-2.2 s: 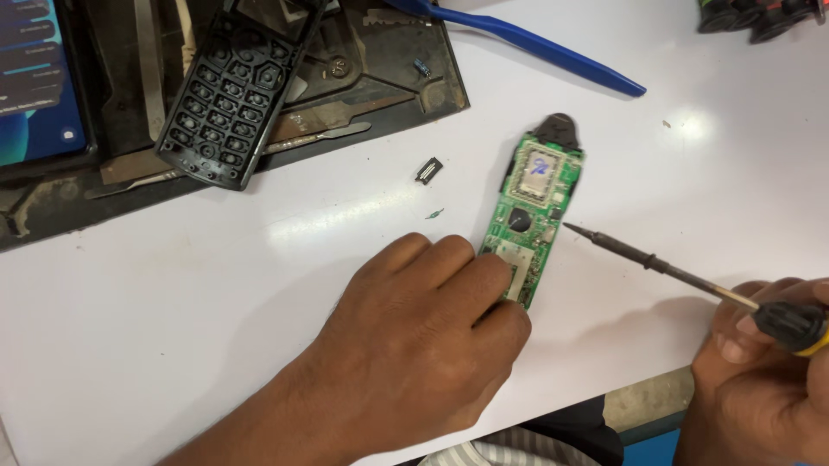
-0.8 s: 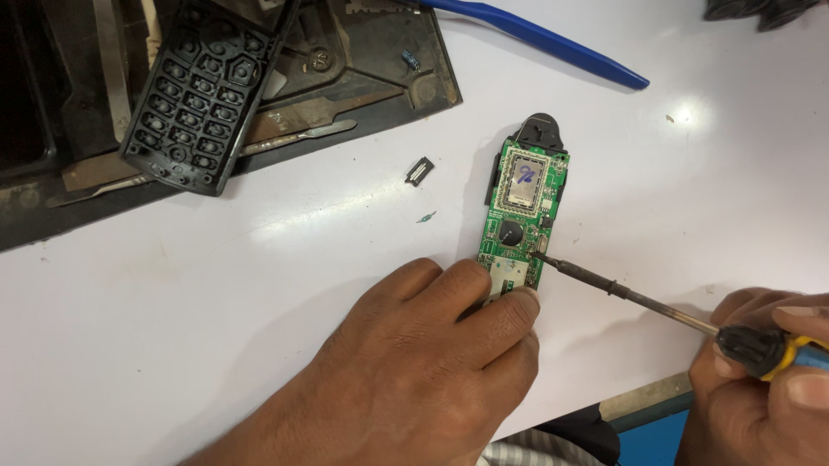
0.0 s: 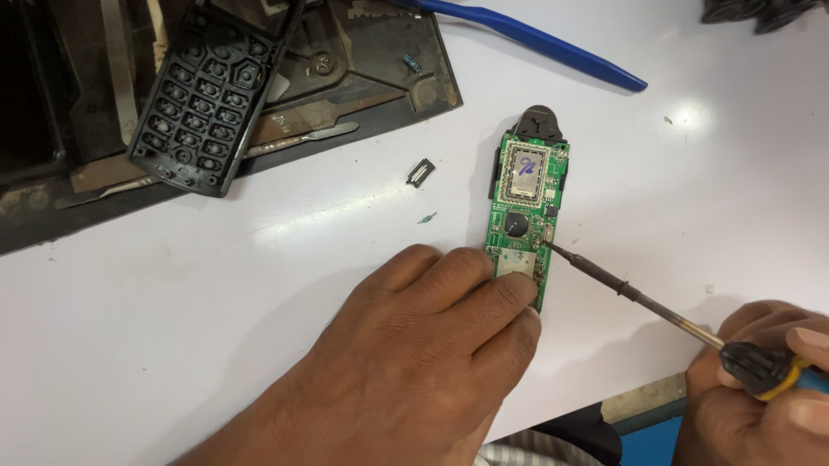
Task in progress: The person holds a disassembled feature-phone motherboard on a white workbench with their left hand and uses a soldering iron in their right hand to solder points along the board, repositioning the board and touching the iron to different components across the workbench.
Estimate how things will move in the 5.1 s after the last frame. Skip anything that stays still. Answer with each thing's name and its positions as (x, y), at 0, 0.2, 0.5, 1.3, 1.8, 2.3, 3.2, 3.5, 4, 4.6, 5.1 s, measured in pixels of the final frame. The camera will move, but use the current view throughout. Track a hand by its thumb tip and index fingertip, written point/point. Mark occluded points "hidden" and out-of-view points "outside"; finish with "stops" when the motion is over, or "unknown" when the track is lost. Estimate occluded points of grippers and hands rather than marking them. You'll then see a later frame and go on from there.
green phone circuit board: (525, 214) (525, 215) (525, 214) (524, 215) (526, 215) (526, 215) (547, 247) (547, 247) (546, 248) (531, 225) (535, 226)
soldering iron with blue and yellow handle: (710, 339) (707, 342) (706, 340) (705, 339) (721, 341) (723, 333) (689, 311) (689, 315) (695, 326) (721, 336) (724, 339)
left hand: (515, 373)/(524, 330) (516, 372)/(523, 333) (513, 377)/(522, 334) (513, 369)/(524, 332) (513, 362)/(526, 331) (513, 362)/(527, 328) (526, 407)/(521, 381) (526, 402)/(523, 375) (532, 399)/(527, 376) (522, 389)/(523, 352) (520, 391)/(526, 353)
right hand: (779, 364)/(762, 357) (775, 373)/(778, 355) (764, 378)/(796, 339) (759, 370)/(788, 345) (806, 368)/(778, 349) (779, 348)/(786, 323) (756, 296)/(710, 300) (752, 363)/(769, 303) (732, 360)/(765, 322) (825, 363)/(784, 336) outside/(789, 349)

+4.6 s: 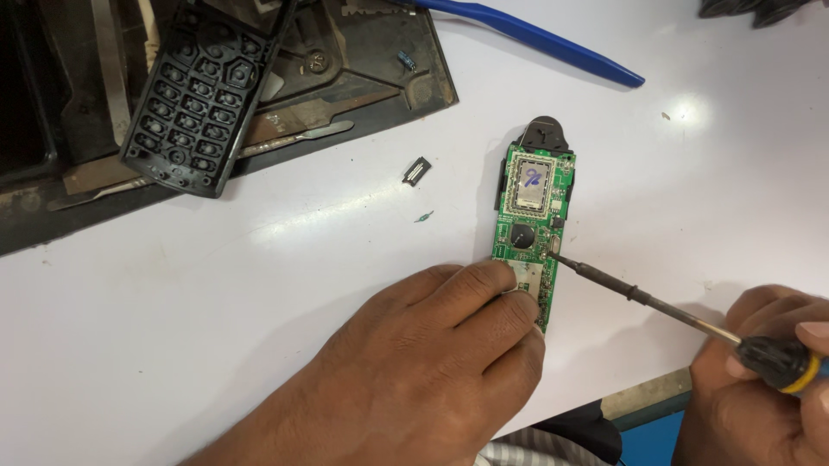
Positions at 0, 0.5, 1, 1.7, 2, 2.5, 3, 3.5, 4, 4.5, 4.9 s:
green phone circuit board: (531, 224) (535, 225) (535, 225) (536, 226) (537, 225) (537, 225) (537, 226) (518, 244) (475, 253) (510, 267) (513, 265)
soldering iron with blue and yellow handle: (723, 334) (726, 337) (726, 337) (731, 339) (728, 338) (735, 340) (727, 338) (742, 334) (737, 329) (725, 334) (716, 337)
left hand: (523, 389)/(524, 352) (521, 392)/(527, 353) (528, 392)/(530, 355) (531, 395)/(531, 357) (530, 395)/(527, 358) (529, 395)/(527, 359) (526, 395)/(528, 358) (525, 407)/(514, 378) (469, 310)/(481, 184) (517, 348)/(506, 191) (526, 347)/(509, 180)
right hand: (828, 360)/(786, 334) outside/(792, 346) outside/(792, 349) outside/(792, 350) outside/(793, 350) (826, 353)/(793, 336) (827, 348)/(785, 341) (826, 354)/(795, 348) outside/(794, 327) stops

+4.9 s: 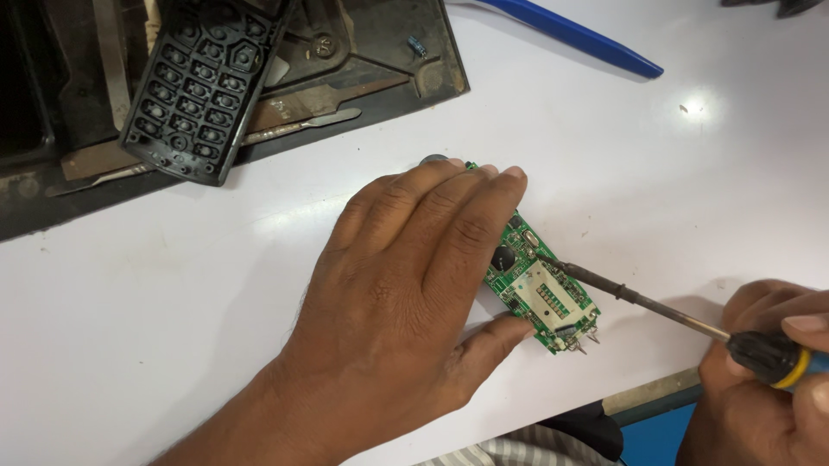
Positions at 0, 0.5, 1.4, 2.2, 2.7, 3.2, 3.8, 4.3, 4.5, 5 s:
right hand: (823, 364)/(789, 323) (809, 357)/(779, 328) (788, 347)/(784, 317) (804, 352)/(786, 318) (816, 356)/(787, 322) (812, 355)/(782, 321) (807, 349)/(786, 315) (801, 342)/(773, 327) (800, 341)/(772, 327) (819, 340)/(787, 315)

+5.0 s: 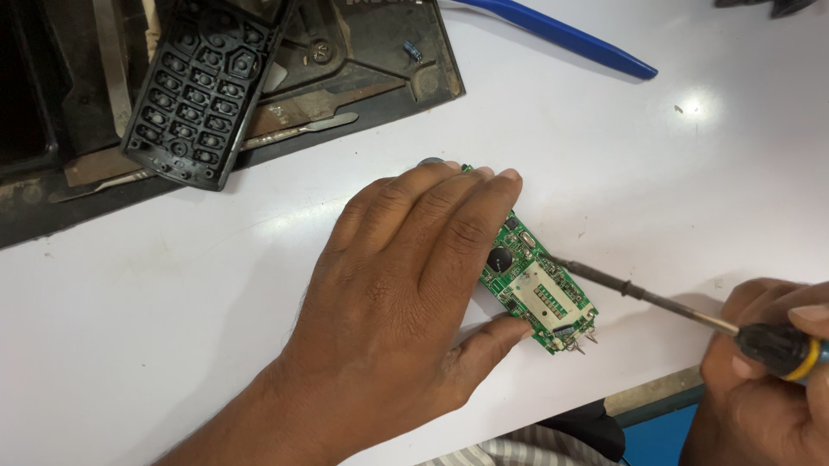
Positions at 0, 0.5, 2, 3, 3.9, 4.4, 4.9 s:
green phone circuit board: (513, 259) (521, 262) (526, 242) (517, 228) stops
soldering iron with blue and yellow handle: (725, 326) (769, 232) (706, 308) (700, 285) (709, 284) (725, 293) (710, 307)
left hand: (526, 341)/(510, 177) (516, 333)/(505, 187) (495, 283)/(494, 198) (488, 265)/(482, 179) (486, 267)/(480, 177) (488, 269)/(477, 184) (489, 268)/(472, 179)
right hand: (823, 339)/(790, 313) (817, 300)/(756, 287) (767, 356)/(772, 308) (762, 307)/(760, 289) (797, 307)/(752, 299) (752, 346)/(777, 315) (716, 357)/(780, 314)

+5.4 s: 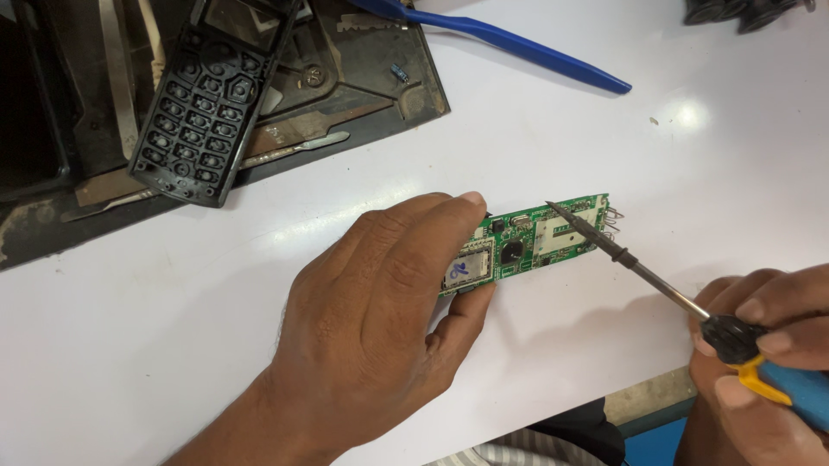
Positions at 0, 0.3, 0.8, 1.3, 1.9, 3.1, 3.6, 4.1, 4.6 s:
soldering iron with blue and yellow handle: (710, 321) (725, 318) (727, 305) (718, 304) (706, 332) (713, 330) (712, 329) stops
left hand: (489, 288)/(469, 197) (489, 284)/(467, 192) (487, 279)/(464, 187) (473, 286)/(444, 181) (478, 291)/(443, 183) (501, 312)/(460, 202) stops
right hand: (722, 379)/(780, 339) (739, 378)/(799, 341) (787, 361)/(773, 344) (808, 324)/(779, 307) (751, 335)/(782, 313) (771, 332)/(787, 318) (764, 329)/(789, 314) (738, 333)/(790, 320) (747, 331)/(792, 325)

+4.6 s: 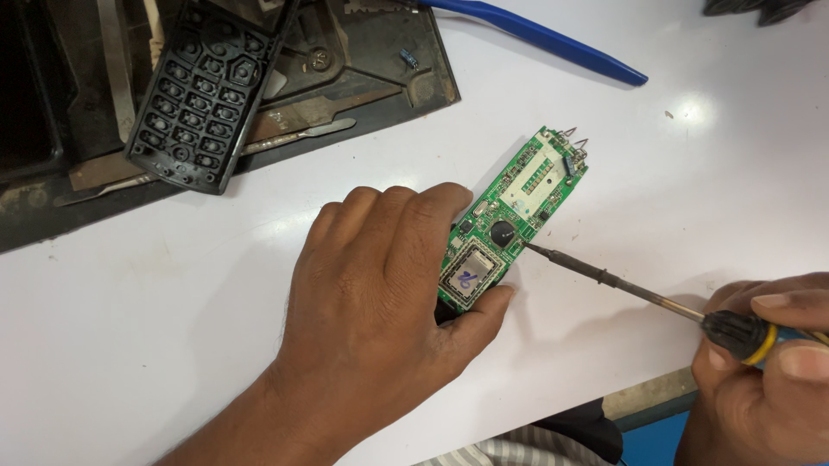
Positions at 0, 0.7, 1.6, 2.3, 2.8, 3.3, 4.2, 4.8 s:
soldering iron with blue and yellow handle: (700, 317) (701, 320) (695, 320) (697, 320) (699, 322) (696, 322) (719, 305) (733, 286)
right hand: (738, 323)/(782, 319) (786, 328)/(772, 318) (720, 321)/(783, 332) (725, 325)/(781, 321) (766, 330)/(780, 319) (770, 328)/(780, 317) (735, 295)/(762, 302) (780, 321)/(747, 317)

